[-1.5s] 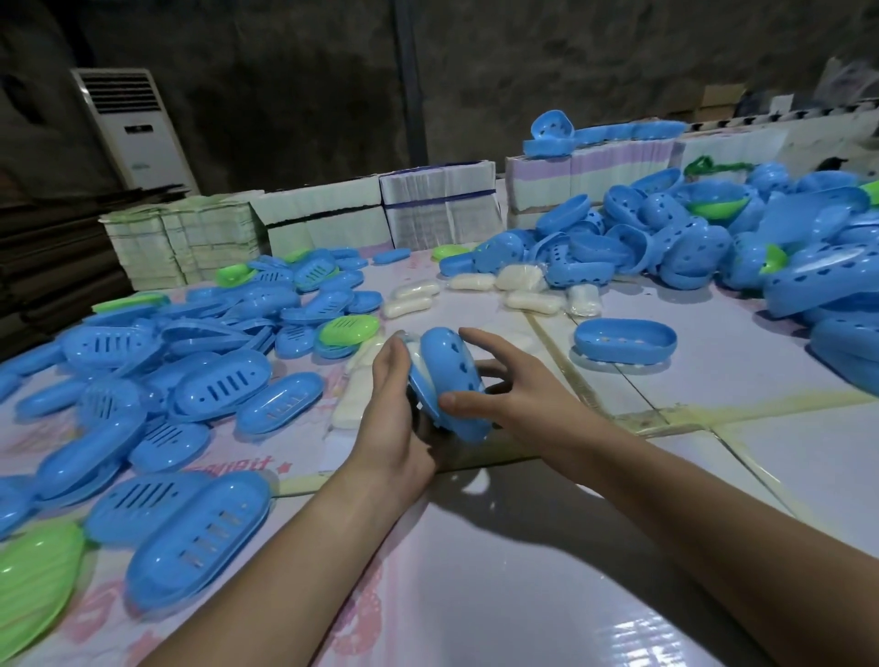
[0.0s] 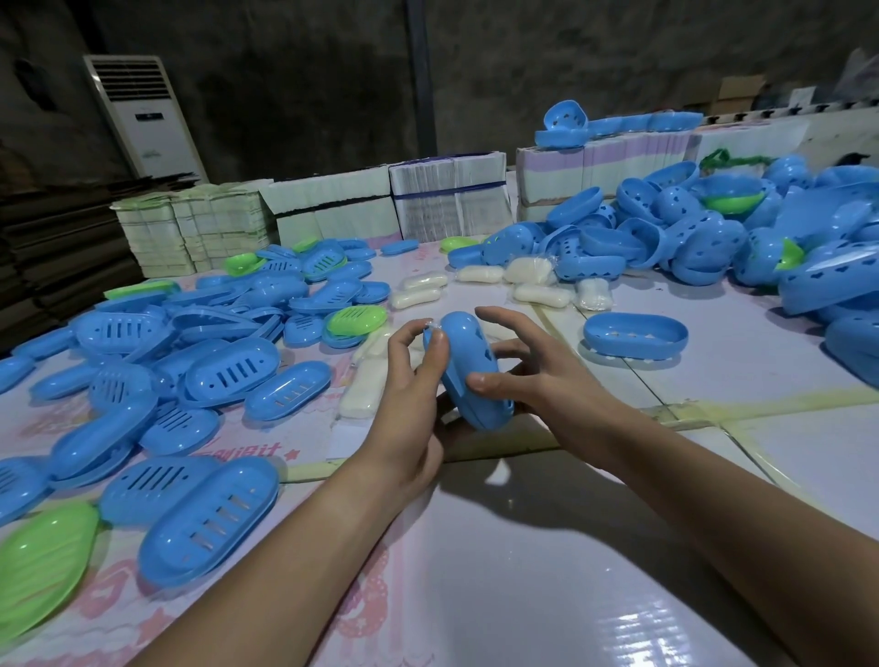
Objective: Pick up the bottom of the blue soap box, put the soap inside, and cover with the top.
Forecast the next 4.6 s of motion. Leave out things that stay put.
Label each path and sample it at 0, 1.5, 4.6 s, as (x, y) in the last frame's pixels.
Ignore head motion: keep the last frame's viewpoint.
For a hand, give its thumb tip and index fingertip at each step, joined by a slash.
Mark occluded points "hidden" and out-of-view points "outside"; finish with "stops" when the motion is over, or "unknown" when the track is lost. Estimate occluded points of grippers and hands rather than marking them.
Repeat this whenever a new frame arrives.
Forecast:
blue slotted soap box bottom: (438, 369) (438, 386) hidden
blue perforated soap box lid: (474, 369) (461, 376) outside
left hand: (444, 330)/(445, 320) (427, 323)/(444, 296) (446, 352)/(466, 360)
right hand: (465, 381)/(469, 307) (448, 400)/(457, 315) outside

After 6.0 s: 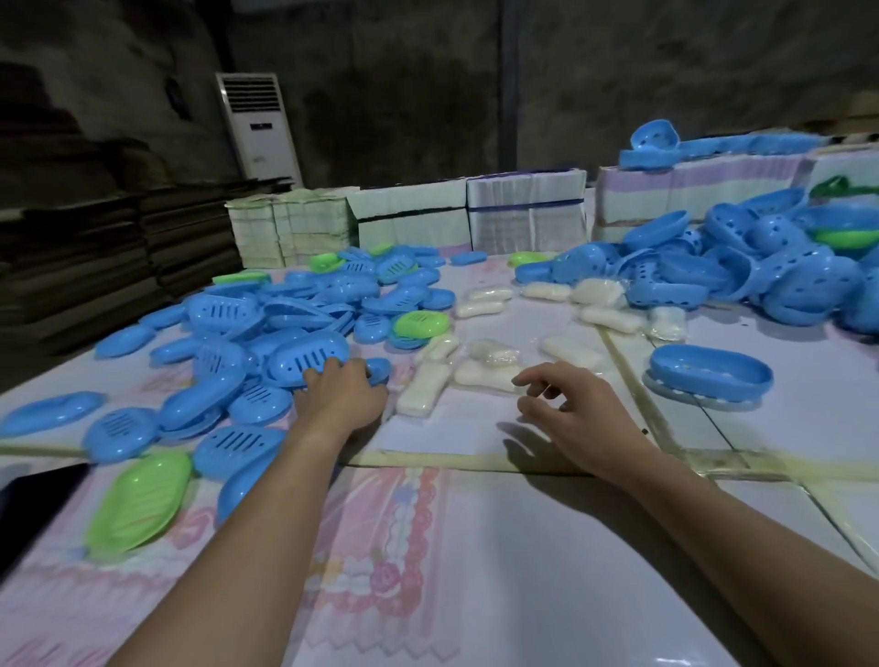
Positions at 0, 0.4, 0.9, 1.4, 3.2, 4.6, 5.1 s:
blue slotted soap box bottom: (368, 371) (391, 375) (411, 346) (481, 365) (460, 374) hidden hidden
white wrapped soap bar: (573, 353) (573, 353) (573, 353) (567, 354) (461, 358) hidden hidden
left hand: (375, 385)/(363, 375) (406, 379)/(390, 397) (394, 350)/(385, 292) (491, 360)/(502, 349) (433, 338)/(486, 339) unknown
right hand: (520, 397)/(510, 384) (525, 395)/(515, 383) (538, 393)/(526, 378) (568, 374)/(567, 345) (473, 359)/(458, 346) outside outside

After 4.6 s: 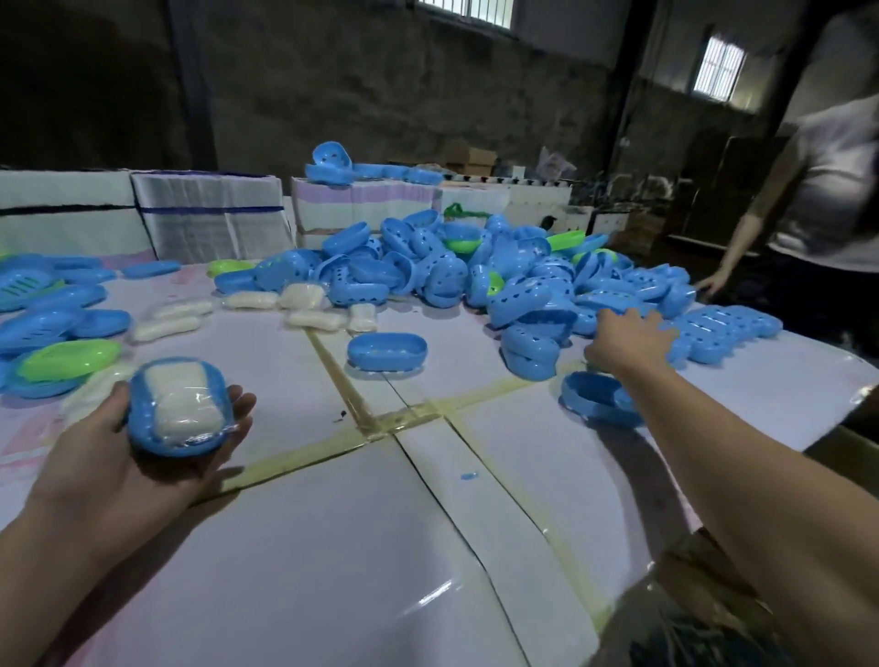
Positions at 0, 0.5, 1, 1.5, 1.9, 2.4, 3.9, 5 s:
blue slotted soap box bottom: hidden hidden (184, 412) (170, 417) (175, 416) (146, 398) (173, 391) hidden
white wrapped soap bar: hidden hidden (184, 403) (169, 409) (174, 406) (150, 383) hidden hidden
blue perforated soap box lid: hidden (609, 350) (403, 330) (215, 379) (223, 392) (182, 388) (173, 382) (411, 326)
right hand: (596, 348)/(607, 328) (594, 335)/(587, 336) (384, 287)/(383, 277) (205, 359)/(240, 328) (222, 380)/(256, 332) (183, 390)/(219, 321) (195, 372)/(206, 334) (401, 328)/(426, 294)

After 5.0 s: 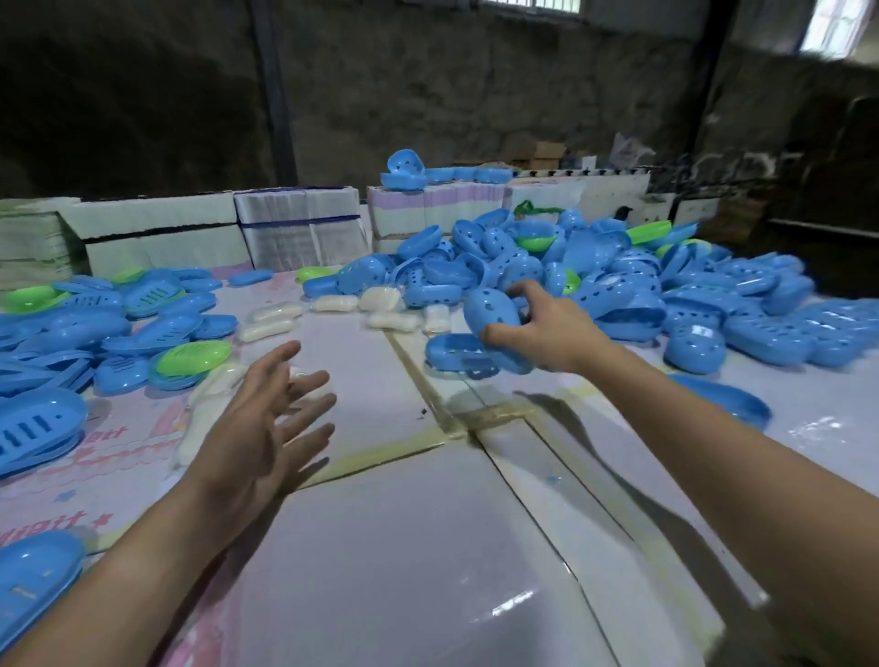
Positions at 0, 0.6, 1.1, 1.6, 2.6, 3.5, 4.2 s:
blue perforated soap box lid: (497, 327) (712, 356) (741, 346) (761, 348) hidden hidden hidden
blue slotted soap box bottom: (30, 426) (30, 426) (30, 426) (30, 426) (30, 426) (208, 375) (189, 396)
left hand: (286, 358)/(311, 343) (287, 377)/(318, 373) (268, 396)/(276, 370) (289, 377)/(319, 374) (161, 397)/(158, 367) (222, 374)/(232, 368) (150, 357)/(234, 367)
right hand: (482, 329)/(505, 295) (670, 344)/(719, 352) (747, 341)/(748, 336) (567, 290)/(563, 285) (309, 415)/(289, 409) (321, 400)/(306, 391) (258, 386)/(259, 349)

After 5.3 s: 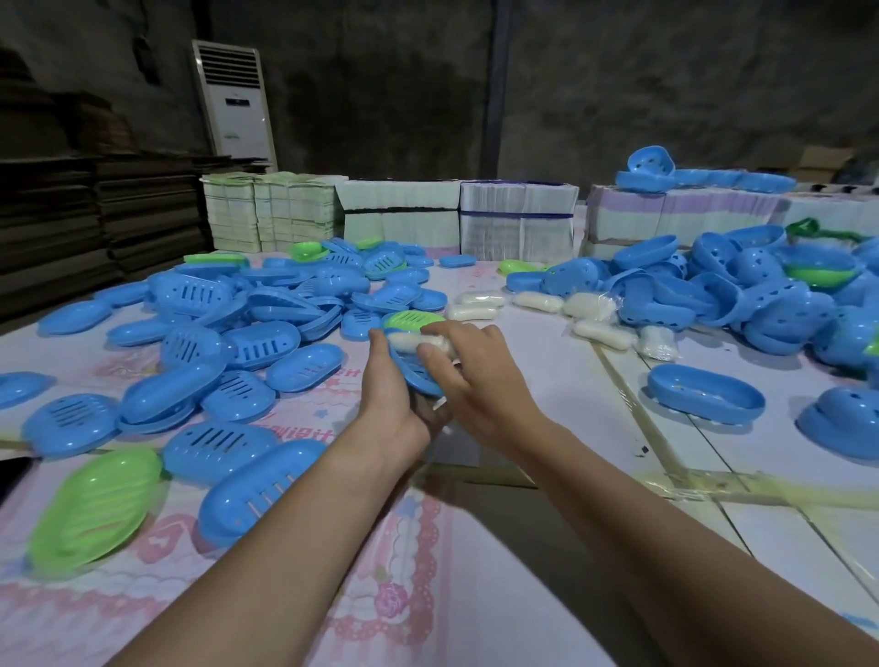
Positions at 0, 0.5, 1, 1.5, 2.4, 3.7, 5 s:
blue slotted soap box bottom: (415, 369) (396, 364) (394, 360) (402, 368) (480, 401) (480, 377) (544, 383)
white wrapped soap bar: (419, 342) (399, 348) (393, 347) (404, 355) (479, 395) (481, 359) hidden
blue perforated soap box lid: (705, 393) (705, 393) (705, 393) (705, 393) (554, 380) (521, 382) (565, 390)
left hand: (379, 320)/(440, 327) (369, 325)/(420, 325) (352, 326)/(403, 320) (369, 328)/(412, 324) (446, 353)/(506, 364) (470, 340)/(478, 337) (549, 374)/(540, 334)
right hand: (421, 346)/(422, 335) (422, 347)/(418, 338) (418, 330)/(412, 340) (606, 373)/(617, 332) (546, 353)/(525, 337) (503, 368)/(523, 336) (541, 406)/(544, 344)

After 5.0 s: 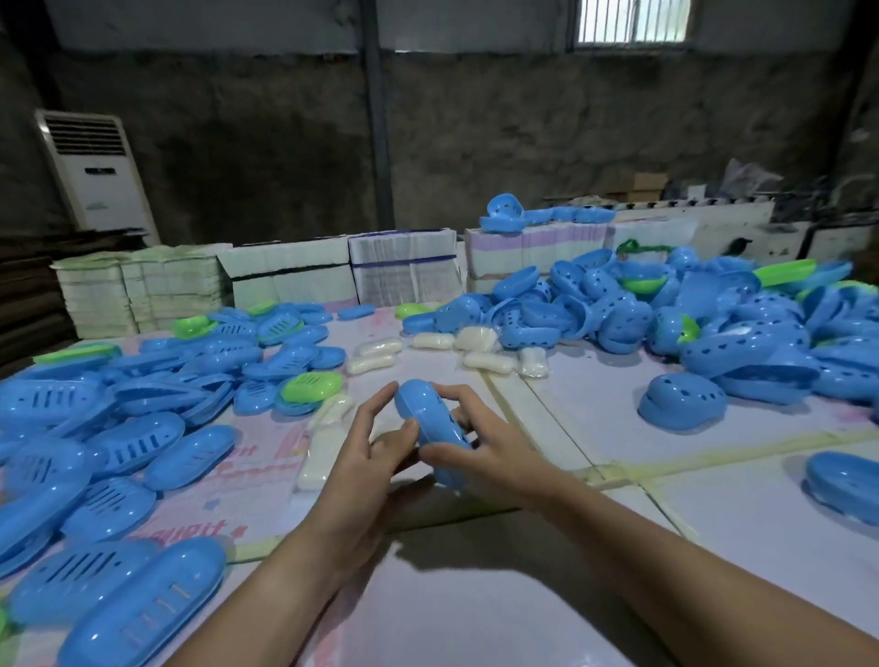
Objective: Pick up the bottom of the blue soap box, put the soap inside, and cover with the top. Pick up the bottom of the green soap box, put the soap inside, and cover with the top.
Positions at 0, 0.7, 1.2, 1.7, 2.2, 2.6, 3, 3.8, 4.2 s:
blue perforated soap box lid: (435, 430) outside outside outside outside hidden hidden hidden hidden
green slotted soap box bottom: (312, 386) (312, 386) (312, 386) (312, 386) (312, 386) (312, 386) (312, 386) (325, 383) (339, 394)
left hand: (422, 418)/(412, 382) (392, 409)/(412, 402) unknown
right hand: (418, 449)/(419, 390) (841, 420)/outside outside (778, 336)/(780, 322) (441, 368)/(431, 363) (403, 423)/(391, 418) (389, 436)/(376, 428) (389, 438)/(383, 419) (403, 430)/(396, 411)

